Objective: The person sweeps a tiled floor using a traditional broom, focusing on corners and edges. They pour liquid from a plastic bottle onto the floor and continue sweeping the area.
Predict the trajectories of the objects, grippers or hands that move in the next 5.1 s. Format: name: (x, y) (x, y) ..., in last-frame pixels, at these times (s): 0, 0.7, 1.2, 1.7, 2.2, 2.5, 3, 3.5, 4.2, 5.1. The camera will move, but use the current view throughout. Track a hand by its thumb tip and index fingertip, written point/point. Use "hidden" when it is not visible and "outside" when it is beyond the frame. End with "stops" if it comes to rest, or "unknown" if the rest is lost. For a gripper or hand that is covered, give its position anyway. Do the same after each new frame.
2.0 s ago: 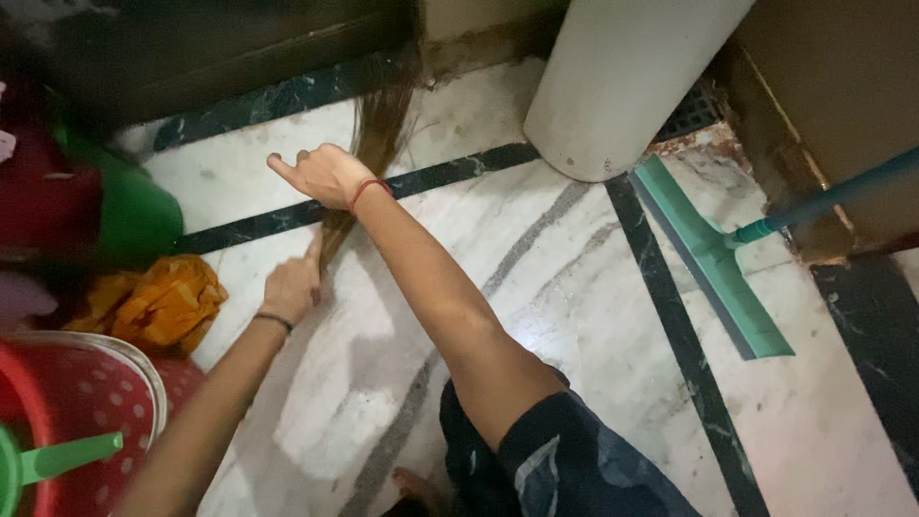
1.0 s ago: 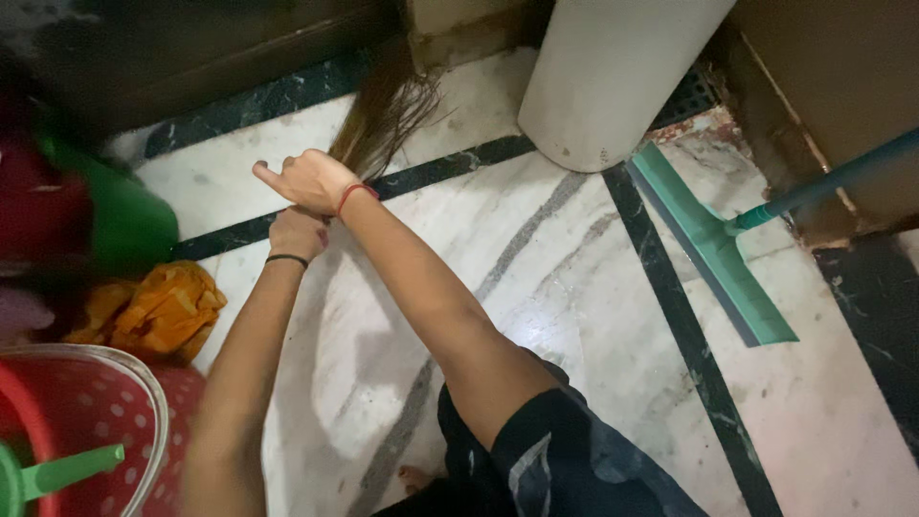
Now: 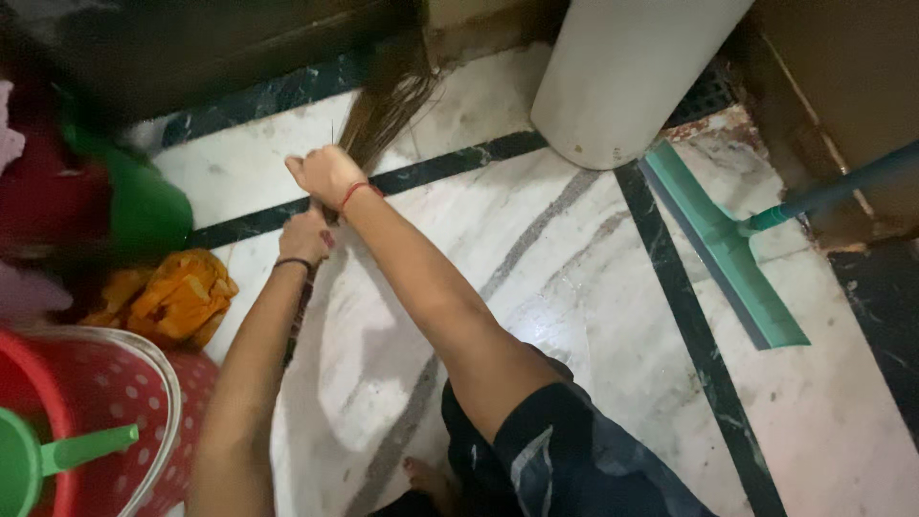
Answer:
brown stick broom: (340, 175) (350, 178) (375, 205) (420, 193) (396, 219) (401, 214) (391, 229) (403, 223) (443, 226) (435, 239)
left hand: (325, 239)/(319, 210) (331, 228)/(326, 177) (370, 218)/(352, 219) (396, 235)/(367, 222) (365, 279)/(350, 271) (362, 292)/(349, 282) (358, 285)/(344, 273) (353, 285)/(339, 275) (341, 282)/(327, 271) (340, 281)/(327, 268)
right hand: (311, 173)/(301, 161) (338, 178)/(340, 161) (400, 240)/(413, 235) (427, 237)/(422, 248) (400, 258)/(395, 265) (403, 239)/(395, 254) (397, 257)/(396, 266) (408, 255)/(408, 262) (439, 265)/(437, 270) (433, 281)/(433, 282)

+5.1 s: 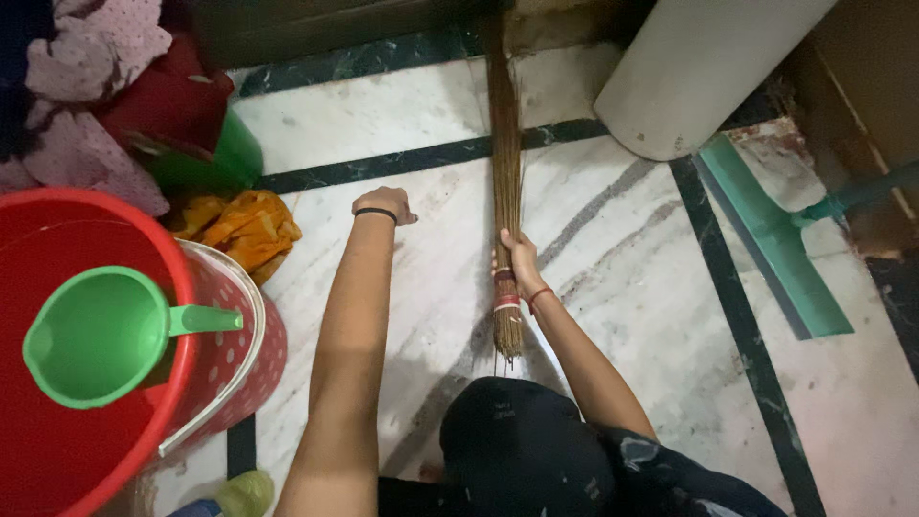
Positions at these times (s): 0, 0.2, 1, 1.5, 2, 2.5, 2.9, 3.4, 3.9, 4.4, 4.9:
brown stick broom: (507, 187) (512, 184) (559, 185) (540, 235) (556, 190) (437, 144) (434, 132) (459, 148) (410, 243) (473, 186) (479, 181)
left hand: (414, 218)/(399, 207) (411, 219)/(396, 208) (407, 219)/(391, 207) (406, 218)/(388, 206) (401, 215)/(382, 206) (365, 149)/(354, 183) (364, 147)/(356, 180) (364, 150)/(354, 187) (372, 136)/(357, 163) stops
right hand: (502, 225)/(499, 229) (507, 216)/(506, 221) (559, 225)/(557, 226) (555, 296)/(570, 267) (536, 233)/(526, 239) (407, 165)/(405, 175) (413, 147)/(405, 164) (435, 173)/(432, 182) (409, 294)/(418, 290) (469, 223)/(471, 229) (479, 208)/(479, 214)

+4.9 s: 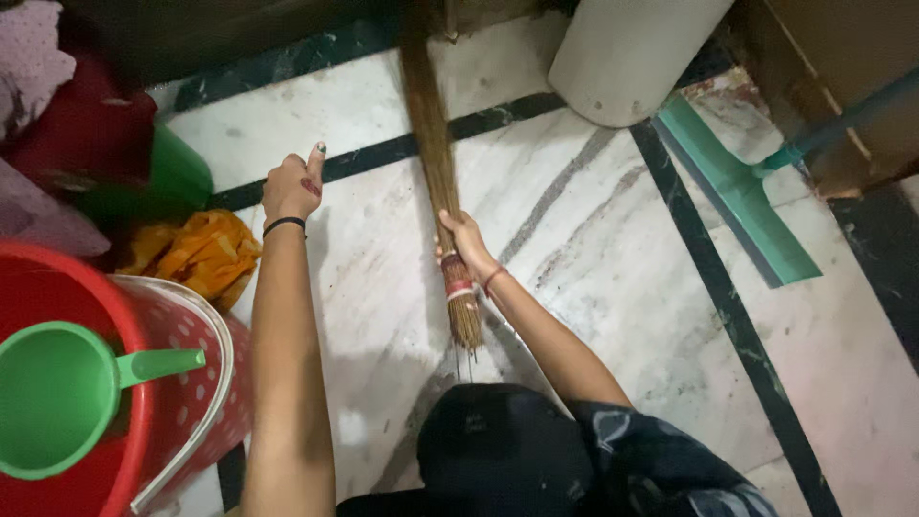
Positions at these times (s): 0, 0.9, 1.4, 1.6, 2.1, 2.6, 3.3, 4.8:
brown stick broom: (439, 180) (482, 203) (464, 235) (550, 200) (546, 231) (413, 256) (350, 146) (328, 80)
left hand: (321, 145)/(306, 172) (322, 163)/(305, 190) (328, 170)/(307, 192) (331, 172)/(307, 191) (340, 177)/(315, 196) (371, 223)/(352, 215) (321, 245)/(302, 244) (359, 173)/(338, 165)
right hand: (442, 207)/(443, 213) (507, 242)/(522, 220) (514, 289)/(525, 258) (569, 262)/(587, 237) (579, 299)/(593, 268) (462, 299)/(459, 259) (412, 177)/(381, 141) (369, 100)/(342, 71)

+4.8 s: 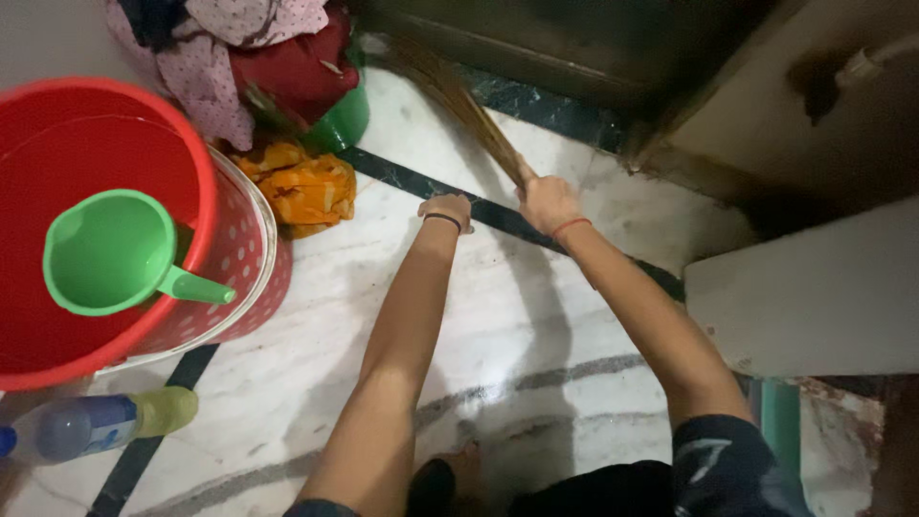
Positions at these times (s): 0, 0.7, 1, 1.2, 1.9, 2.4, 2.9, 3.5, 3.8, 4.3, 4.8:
brown stick broom: (503, 155) (500, 165) (493, 175) (471, 182) (467, 189) (487, 181) (491, 184) (462, 189) (475, 203) (469, 199) (461, 214)
left hand: (467, 231)/(457, 209) (467, 234)/(453, 213) (461, 227)/(448, 211) (459, 226)/(453, 209) (450, 226)/(444, 210) (452, 230)/(443, 214) (455, 233)/(447, 217) (445, 223)/(436, 210) (437, 232)/(427, 209) (397, 239)/(381, 220) (409, 238)/(396, 219)
right hand: (521, 195)/(520, 156) (507, 200)/(514, 163) (499, 207)/(505, 171) (490, 215)/(493, 177) (483, 218)/(488, 185) (490, 213)/(498, 184) (497, 209)/(508, 172) (478, 221)/(483, 200) (489, 220)/(478, 224) (486, 212)/(466, 222) (475, 217)/(457, 231)

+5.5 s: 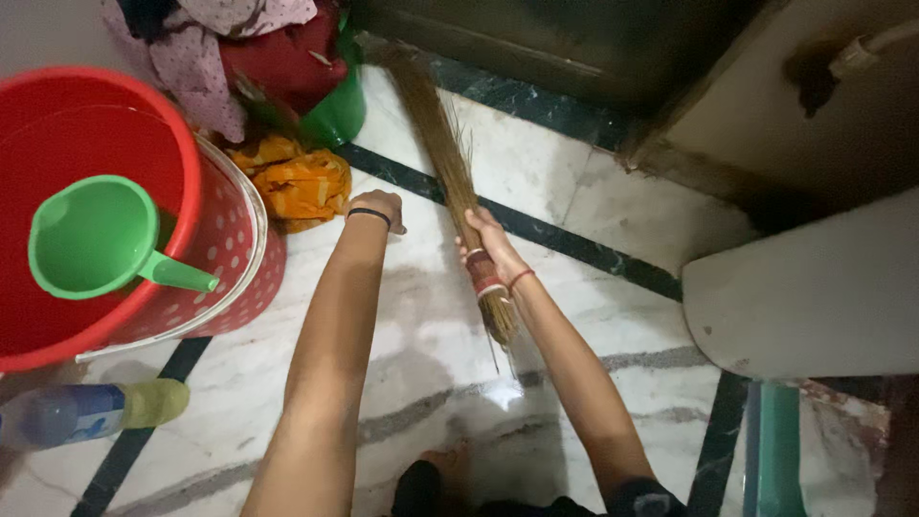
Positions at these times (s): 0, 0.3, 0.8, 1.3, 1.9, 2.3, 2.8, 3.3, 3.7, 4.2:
brown stick broom: (458, 194) (466, 213) (468, 195) (463, 191) (476, 189) (494, 189) (491, 205) (549, 218) (576, 217) (580, 221)
right hand: (465, 212)/(459, 209) (481, 247)/(485, 214) (487, 219)/(488, 184) (474, 218)/(480, 180) (484, 222)/(494, 191) (506, 227)/(510, 190) (508, 246)/(510, 207) (566, 267)/(570, 227) (585, 266)/(592, 229) (599, 280)/(610, 244)

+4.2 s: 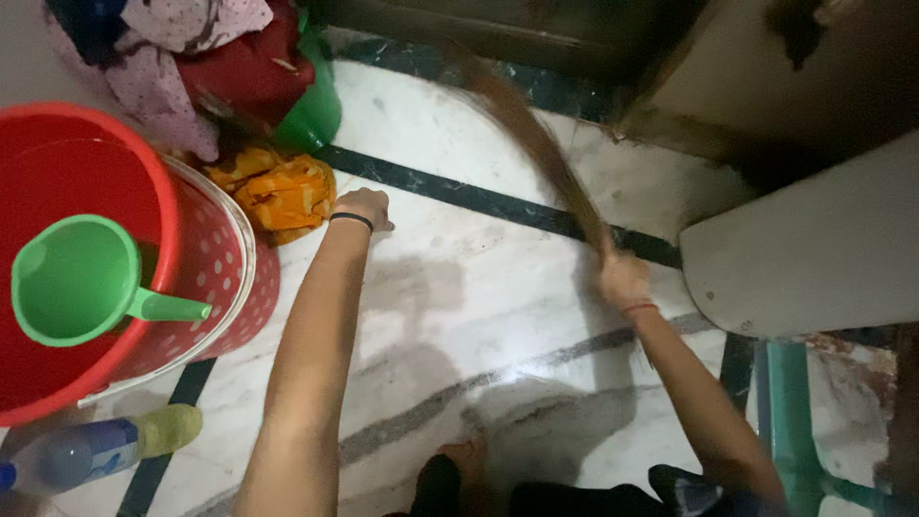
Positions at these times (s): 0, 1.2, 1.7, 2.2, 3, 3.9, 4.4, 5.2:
brown stick broom: (577, 201) (525, 259) (500, 255) (451, 227) (517, 258) (491, 266) (514, 315) (597, 396)
left hand: (389, 230)/(377, 213) (376, 234)/(364, 217) (376, 241)/(364, 221) (358, 253)/(352, 237) (270, 246)/(251, 222) (441, 261)/(433, 255) (467, 309)/(468, 284) (469, 297)/(474, 276)
right hand: (601, 259)/(609, 222) (561, 336)/(567, 299) (523, 308)/(526, 267) (476, 274)/(477, 236) (541, 318)/(548, 282) (502, 321)/(514, 281) (508, 374)/(529, 336) (581, 463)/(613, 440)

